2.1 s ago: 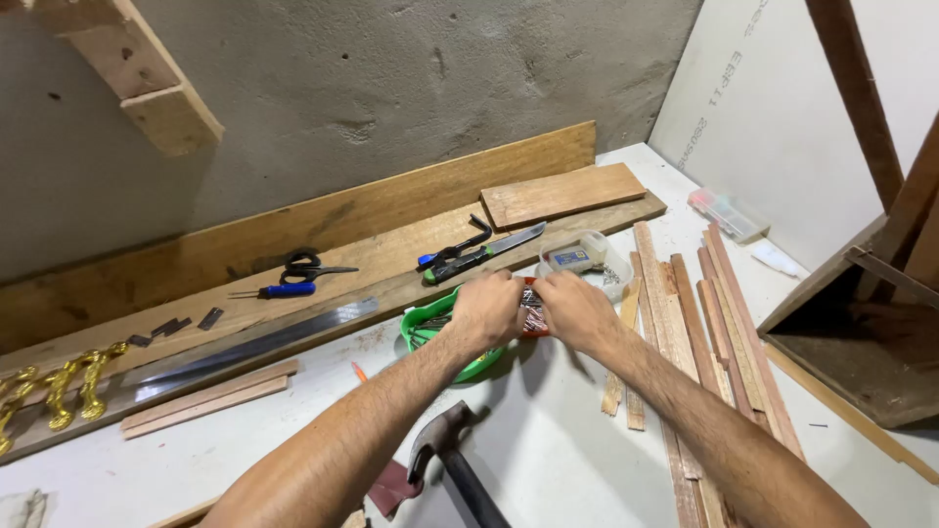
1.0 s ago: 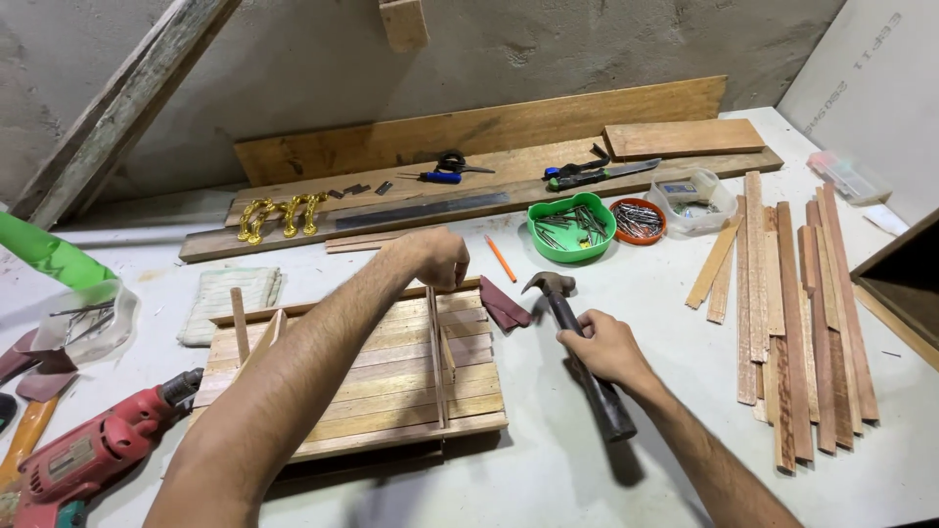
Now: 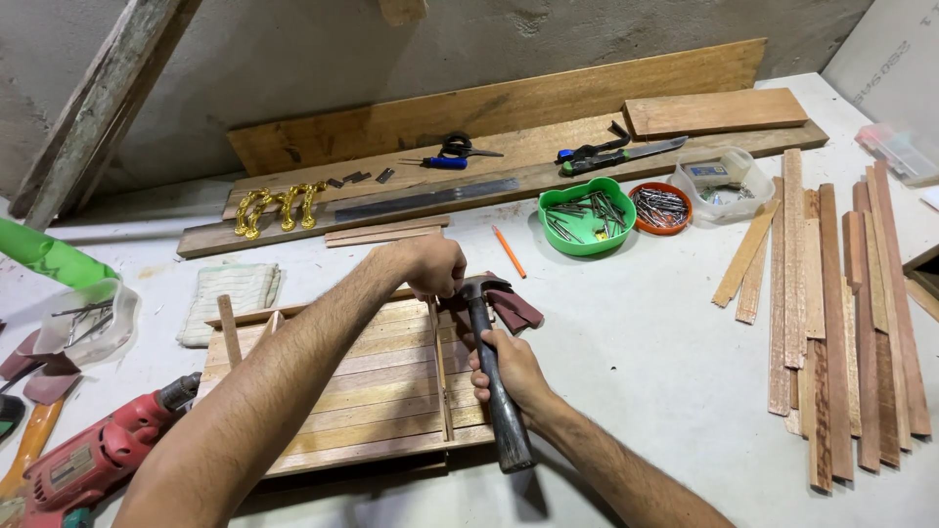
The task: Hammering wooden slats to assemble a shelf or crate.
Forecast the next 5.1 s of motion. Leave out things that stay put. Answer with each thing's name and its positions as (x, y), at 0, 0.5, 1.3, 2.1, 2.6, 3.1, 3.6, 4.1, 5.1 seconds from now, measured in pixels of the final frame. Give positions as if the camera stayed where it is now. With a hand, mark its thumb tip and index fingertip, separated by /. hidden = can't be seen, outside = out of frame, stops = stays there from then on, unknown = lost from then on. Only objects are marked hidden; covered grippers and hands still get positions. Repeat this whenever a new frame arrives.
claw hammer with black handle: (491, 367) (491, 375) (512, 411) (501, 417) (496, 426) (498, 428) (499, 409) (502, 411) (506, 415)
wooden slat assembly with crossed legs: (364, 381) (362, 378) (361, 372) (344, 383) (338, 388) (342, 379) (341, 365) stops
left hand: (444, 291)/(448, 291) (446, 296)/(446, 290) (462, 247)/(460, 246) (448, 456)/(447, 442) (443, 454)/(453, 435) (454, 440)/(466, 436) (463, 422)/(472, 400) (471, 396)/(470, 381) (475, 401)/(462, 364)
right hand: (487, 332)/(485, 347) (488, 340)/(466, 353) (482, 454)/(495, 393) (468, 416)/(477, 388) (472, 421)/(485, 389) (477, 437)/(483, 397) (479, 417)/(483, 389) (481, 412)/(485, 383) (485, 408)/(488, 391)

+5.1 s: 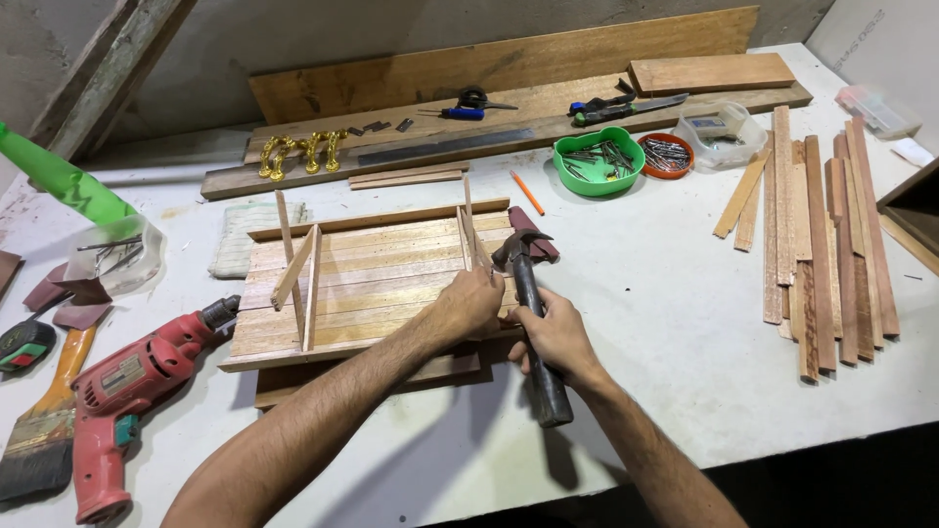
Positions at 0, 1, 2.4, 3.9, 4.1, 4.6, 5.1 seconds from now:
claw hammer with black handle: (533, 317) (578, 370) (513, 307) (503, 230) (486, 234) stops
wooden slat assembly with crossed legs: (374, 286) (389, 278) (371, 254) (349, 234) (347, 238) stops
left hand: (497, 319)/(484, 288) (484, 308)/(479, 286) (470, 270)/(461, 256) (445, 237)/(438, 225) (458, 238)/(441, 223) (435, 245)/(445, 240) (440, 246)/(435, 248)
right hand: (514, 311)/(513, 302) (569, 336)/(557, 341) (480, 309)/(511, 286) (474, 216)/(492, 210) (468, 232)/(479, 218) stops

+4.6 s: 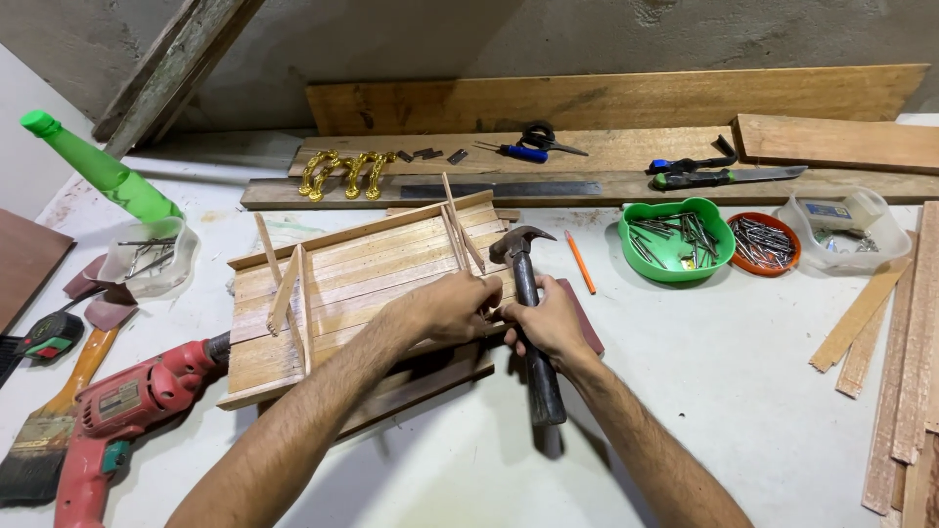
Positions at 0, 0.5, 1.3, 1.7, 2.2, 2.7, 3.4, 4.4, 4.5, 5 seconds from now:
claw hammer with black handle: (531, 317) (536, 322) (556, 329) (587, 364) (594, 358) (590, 377) (589, 372) (588, 370) (587, 376) (600, 367)
left hand: (470, 318)/(483, 311) (476, 314)/(470, 315) (485, 326)/(478, 323) (488, 323)/(484, 321) (490, 321)/(491, 326) (490, 320)/(500, 326) (489, 330)/(496, 331) (485, 329)/(495, 329) (484, 327)/(497, 327) (481, 317)/(522, 321)
right hand: (504, 308)/(520, 288) (506, 313)/(523, 296) (540, 291)/(531, 306) (565, 329)/(557, 322) (574, 319)/(569, 314) (563, 337)/(556, 337) (564, 332)/(557, 333) (568, 331)/(565, 328) (561, 338)/(556, 340) (577, 326)/(570, 320)

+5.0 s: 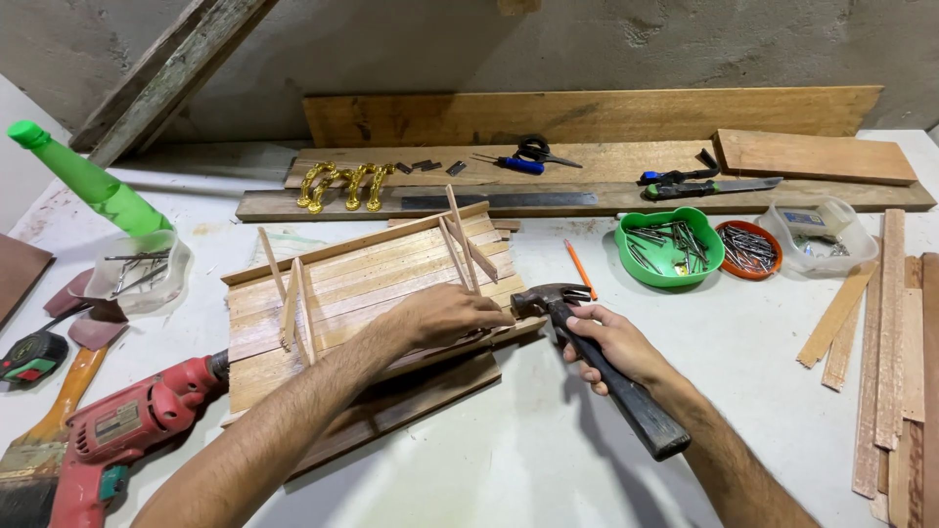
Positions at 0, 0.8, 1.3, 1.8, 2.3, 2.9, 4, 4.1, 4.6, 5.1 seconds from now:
claw hammer with black handle: (596, 358) (606, 379) (593, 361) (618, 376) (598, 352) (588, 336) (616, 364) (626, 381) (603, 375) (597, 373)
left hand: (478, 316)/(519, 318) (477, 352)/(498, 313) (480, 340)/(490, 317) (488, 320)/(486, 315) (481, 318)/(480, 317) (482, 323)/(483, 321) (486, 332)/(489, 315) (493, 326)/(488, 313) (487, 332)/(489, 319) (485, 327)/(500, 317)
right hand: (574, 320)/(566, 315) (581, 368)/(584, 363) (588, 388)/(575, 349) (586, 398)/(571, 368) (573, 391)/(551, 364) (570, 373)/(551, 354) (594, 378)/(588, 359) (594, 359)/(582, 355) (581, 329)/(566, 322) (569, 330)/(558, 333)

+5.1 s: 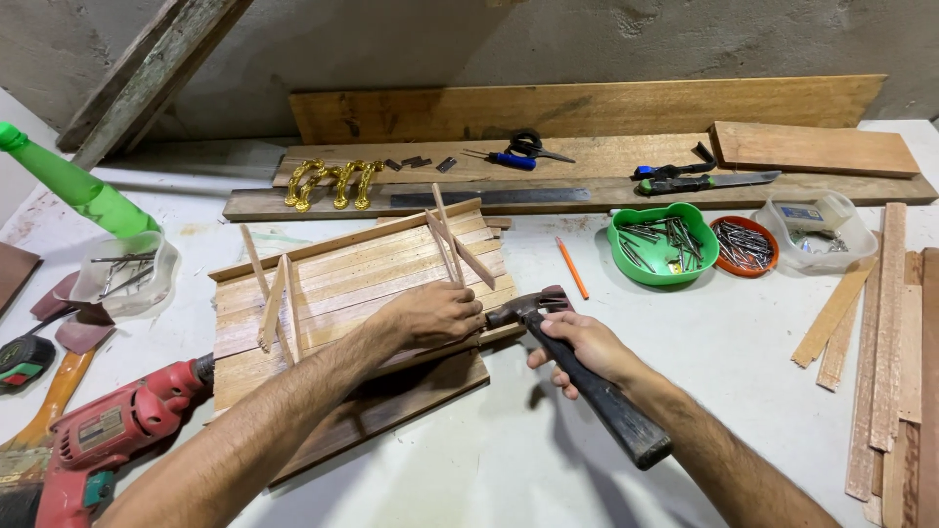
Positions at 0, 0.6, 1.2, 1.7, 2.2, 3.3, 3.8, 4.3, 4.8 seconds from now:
claw hammer with black handle: (575, 367) (594, 373) (593, 388) (599, 398) (599, 398) (595, 400) (606, 358) (564, 372) (572, 369)
left hand: (469, 321)/(484, 311) (469, 321)/(461, 317) (464, 314)/(478, 299) (454, 343)/(468, 320) (448, 355)/(459, 328) (464, 322)/(467, 312) (464, 316)/(474, 307) stops
right hand: (549, 323)/(540, 326) (576, 331)/(574, 313) (575, 383)/(592, 360) (476, 343)/(480, 335) (472, 351)/(475, 342) (563, 409)/(592, 361) (603, 315)/(586, 329) (547, 333)/(534, 316) (555, 326)/(550, 315)

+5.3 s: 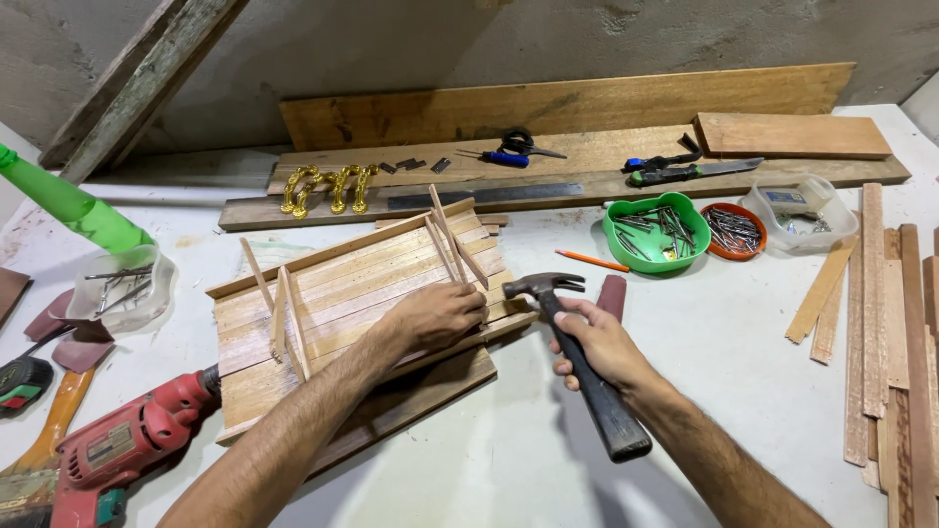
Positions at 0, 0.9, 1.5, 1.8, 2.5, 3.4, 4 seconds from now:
claw hammer with black handle: (578, 356) (589, 353) (591, 350) (595, 361) (599, 407) (575, 423) (575, 423)
wooden slat assembly with crossed legs: (365, 311) (365, 309) (365, 310) (363, 313) (370, 323) (379, 329) (377, 328)
left hand: (469, 314)/(484, 306) (470, 316)/(484, 306) (470, 312)/(484, 306) (470, 317)/(484, 311) (471, 330)/(485, 322) (483, 362)/(491, 350) (488, 362)/(492, 349)
right hand: (560, 317)/(551, 307) (569, 314)/(560, 311) (575, 309)/(564, 300) (579, 322)/(570, 309) (574, 367)/(574, 355) (469, 238)/(474, 222) (456, 241)/(456, 255)

